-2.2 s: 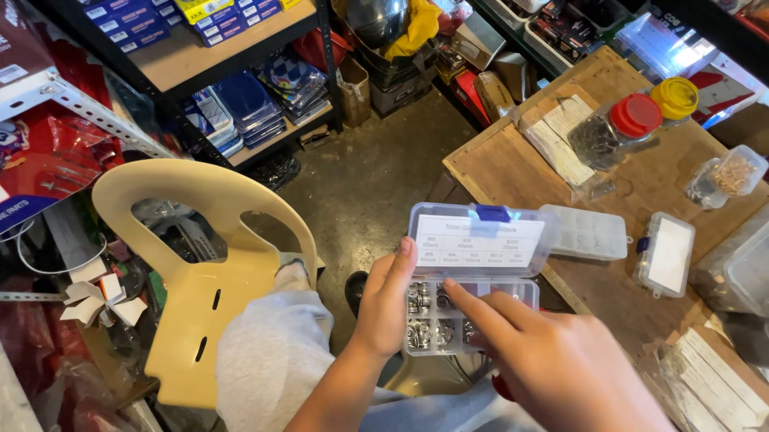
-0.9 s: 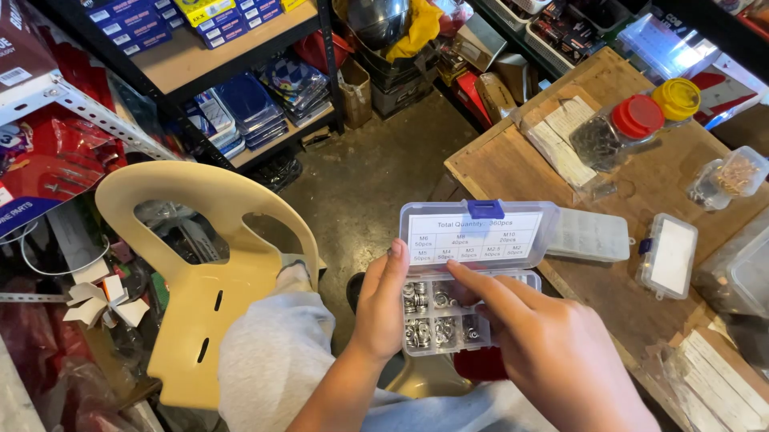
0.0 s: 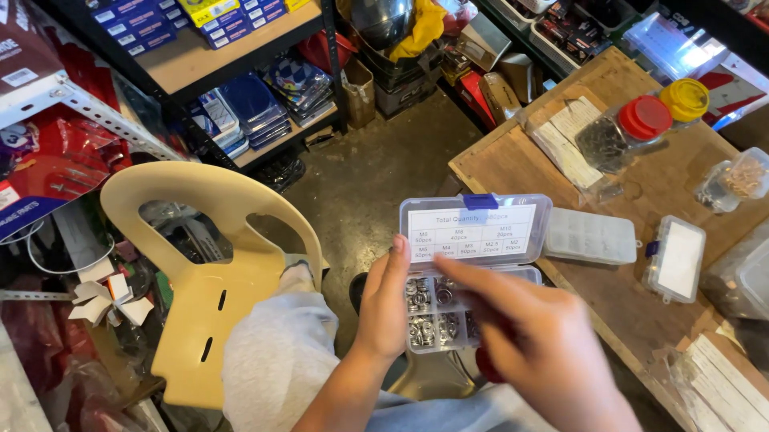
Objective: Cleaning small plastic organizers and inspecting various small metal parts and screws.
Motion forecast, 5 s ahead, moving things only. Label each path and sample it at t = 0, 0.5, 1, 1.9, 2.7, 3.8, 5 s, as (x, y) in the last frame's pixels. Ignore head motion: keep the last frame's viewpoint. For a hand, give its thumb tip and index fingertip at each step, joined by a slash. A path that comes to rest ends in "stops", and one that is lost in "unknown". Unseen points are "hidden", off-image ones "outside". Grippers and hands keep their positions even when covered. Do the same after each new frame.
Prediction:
clear washer organizer with white label and blue latch: (472, 272) (483, 284) stops
red cleaning cloth: (488, 365) (481, 373) (483, 376) (481, 371) (484, 372) (490, 359) (582, 368)
left hand: (392, 245)/(439, 247) (399, 257)/(446, 267) (400, 254)/(446, 261) (399, 255)/(447, 260) (405, 256)/(451, 264) (401, 251)/(447, 254) (384, 250)/(435, 241)
right hand: (490, 328)/(447, 266) (516, 350)/(470, 284) (491, 333)/(453, 268) (500, 343)/(462, 283) (501, 336)/(461, 270) (490, 338)/(477, 269) (583, 345)/(591, 295)

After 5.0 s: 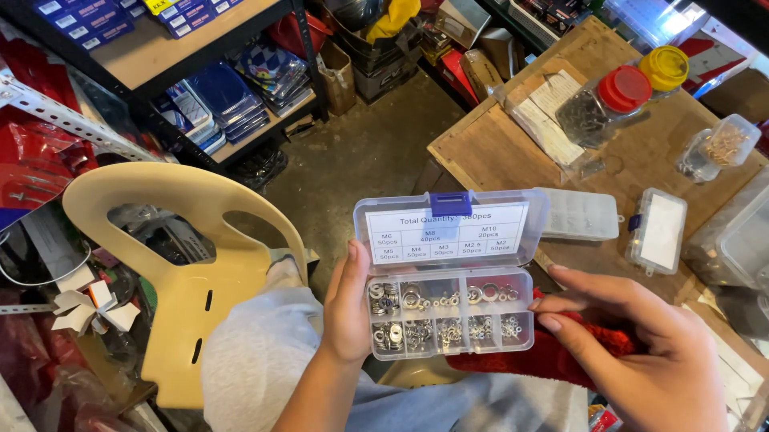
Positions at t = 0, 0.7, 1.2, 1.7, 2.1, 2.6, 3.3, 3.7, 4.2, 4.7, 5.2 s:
red cleaning cloth: (553, 353) (463, 361) (456, 366) (462, 370) (456, 366) (488, 353) (505, 352) (483, 356) (523, 348) (446, 361) (440, 361)
left hand: (349, 247)/(404, 233) (364, 251)/(415, 251) (366, 253)/(416, 257) (370, 257)/(414, 272) (364, 249)/(415, 255) (357, 241)/(410, 246) (355, 240)/(406, 243) (356, 241)/(407, 244) (362, 251)/(411, 264) (359, 251)/(410, 252) (354, 250)/(406, 256)
right hand: (553, 329)/(559, 279) (472, 347)/(426, 263) (489, 339)/(432, 266) (485, 342)/(426, 272) (480, 351)/(432, 276) (481, 317)/(473, 258) (494, 334)/(489, 282) (479, 337)/(464, 286) (504, 312)/(497, 273) (456, 342)/(421, 293) (438, 334)/(418, 282)

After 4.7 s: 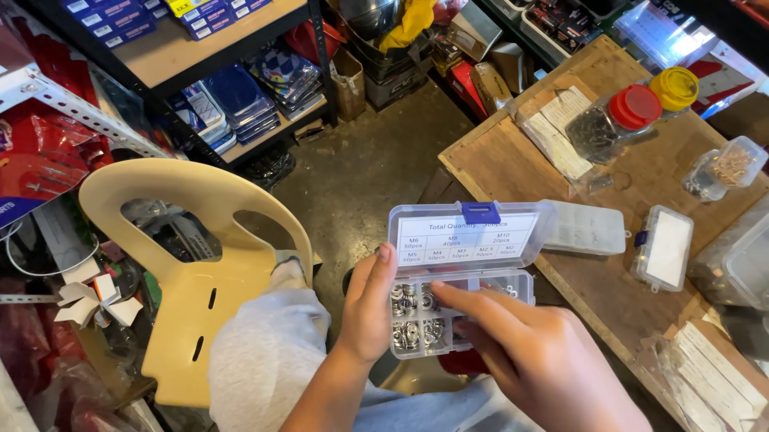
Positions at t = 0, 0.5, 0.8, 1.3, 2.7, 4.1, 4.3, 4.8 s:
clear washer organizer with white label and blue latch: (465, 278) (461, 278) (459, 277) (462, 278) (461, 274) (466, 297) (476, 279) (461, 254)
red cleaning cloth: (465, 362) (460, 362) (459, 365) (453, 365) (568, 330) (483, 370) (485, 364) (449, 357)
left hand: (382, 251)/(429, 255) (376, 250)/(425, 259) (374, 249)/(420, 254) (380, 246)/(429, 258) (370, 243)/(416, 244) (419, 265)/(440, 284) (440, 278)/(448, 262) (446, 280)/(440, 209)
right hand: (475, 345)/(443, 295) (458, 336)/(441, 283) (452, 336)/(430, 279) (452, 337)/(429, 289) (708, 249)/(701, 227) (560, 305)/(508, 279) (587, 301)/(521, 267) (467, 333)/(492, 276)

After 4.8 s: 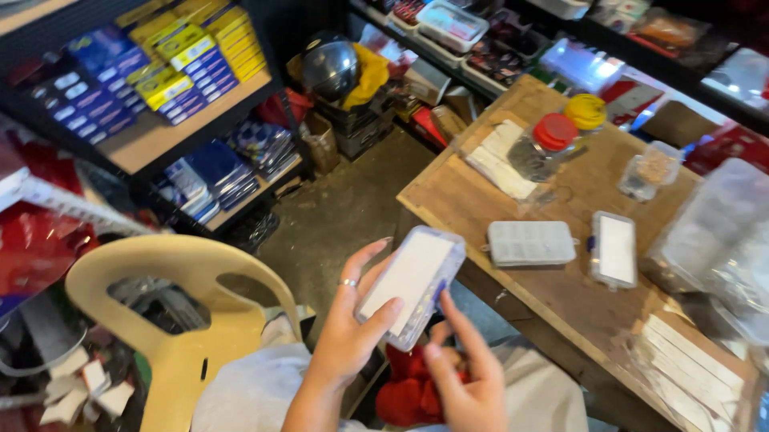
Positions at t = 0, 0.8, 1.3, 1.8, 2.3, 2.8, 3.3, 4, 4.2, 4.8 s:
clear washer organizer with white label and blue latch: (411, 286) (456, 337) (468, 341) (471, 347) (429, 332) (375, 295) (390, 308) (364, 292) (368, 294) (375, 298)
red cleaning cloth: (415, 386) (487, 394) (486, 392) (485, 400) (439, 391) (441, 375) (429, 308) (396, 273) (402, 254) (398, 233)
left hand: (396, 312)/(384, 247) (442, 361)/(432, 292) (462, 370)/(457, 297) (491, 384)/(475, 309) (449, 377)/(432, 311) (386, 310)/(364, 283) (388, 293)/(387, 288) (368, 272)/(355, 258) (372, 276)/(359, 261) (384, 279)/(364, 259)
right hand: (429, 360)/(445, 302) (480, 360)/(492, 339) (493, 360)/(482, 336) (486, 368)/(470, 340) (437, 357)/(428, 333) (450, 369)/(451, 337) (438, 277)/(442, 264) (415, 307)/(392, 264) (422, 291)/(396, 252) (438, 263)/(402, 233)

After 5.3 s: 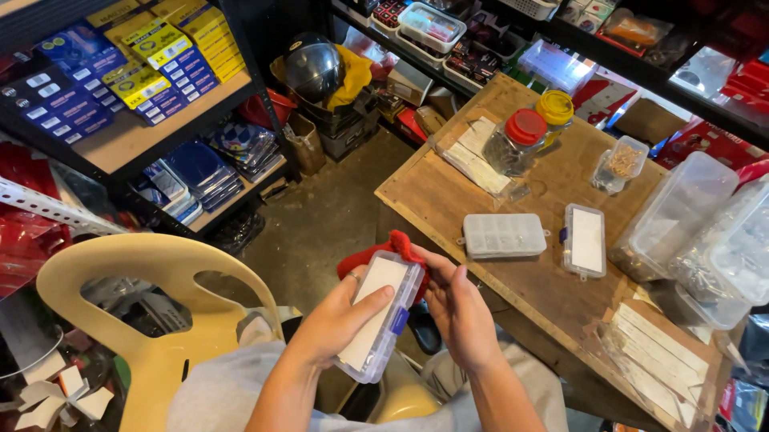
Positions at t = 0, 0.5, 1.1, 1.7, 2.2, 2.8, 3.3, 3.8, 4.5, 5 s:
clear washer organizer with white label and blue latch: (379, 316) (383, 332) (380, 292) (360, 281) (358, 277) (334, 279) (358, 276) (391, 288) (416, 293) (388, 282)
red cleaning cloth: (390, 254) (410, 259) (432, 291) (388, 314) (397, 329) (382, 321) (378, 338) (392, 362) (445, 283) (413, 293)
left hand: (385, 293)/(390, 273) (390, 309)/(403, 276) (367, 265)/(384, 267) (349, 259)/(356, 257) (340, 255)/(360, 250) (316, 265)/(320, 253) (342, 259)/(362, 247) (379, 268)/(395, 278) (433, 332)/(418, 239) (416, 310)/(391, 234)
right hand: (459, 264)/(410, 250) (440, 291)/(436, 281) (480, 275)/(471, 262) (397, 334)/(390, 300) (419, 313)/(412, 300) (366, 333)/(378, 300) (373, 337)/(384, 296) (421, 359)/(414, 314) (501, 300)/(427, 258) (456, 295)/(388, 283)

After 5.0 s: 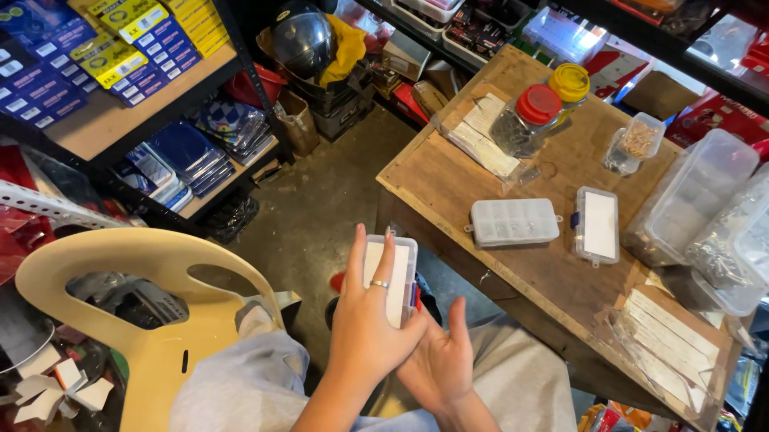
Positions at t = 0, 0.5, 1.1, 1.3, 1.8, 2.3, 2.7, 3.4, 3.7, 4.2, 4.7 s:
clear washer organizer with white label and blue latch: (388, 286) (404, 286) (425, 285) (419, 285) (424, 296) (415, 293) (420, 277) (441, 330) (545, 259) (602, 223) (600, 216)
red cleaning cloth: (415, 296) (435, 296) (420, 343) (411, 346) (438, 334) (391, 365) (405, 374) (485, 383) (505, 347) (531, 315) (529, 315)
left hand: (418, 315)/(389, 235) (427, 330)/(376, 228) (416, 297)/(406, 258) (401, 289)/(398, 257) (406, 296)/(410, 263) (404, 301)/(395, 262) (410, 296)/(397, 249) (410, 296)/(390, 252) (380, 263)/(379, 242) (384, 273)/(389, 257) (383, 277)/(386, 260)
right hand: (460, 297)/(388, 286) (427, 299)/(405, 283) (453, 296)/(426, 281) (440, 306)/(416, 290) (499, 298)/(431, 280) (430, 325)/(392, 327) (436, 313)/(405, 316) (478, 347)/(465, 345) (566, 290)/(577, 269) (598, 251)/(628, 248) (582, 250)/(624, 249)

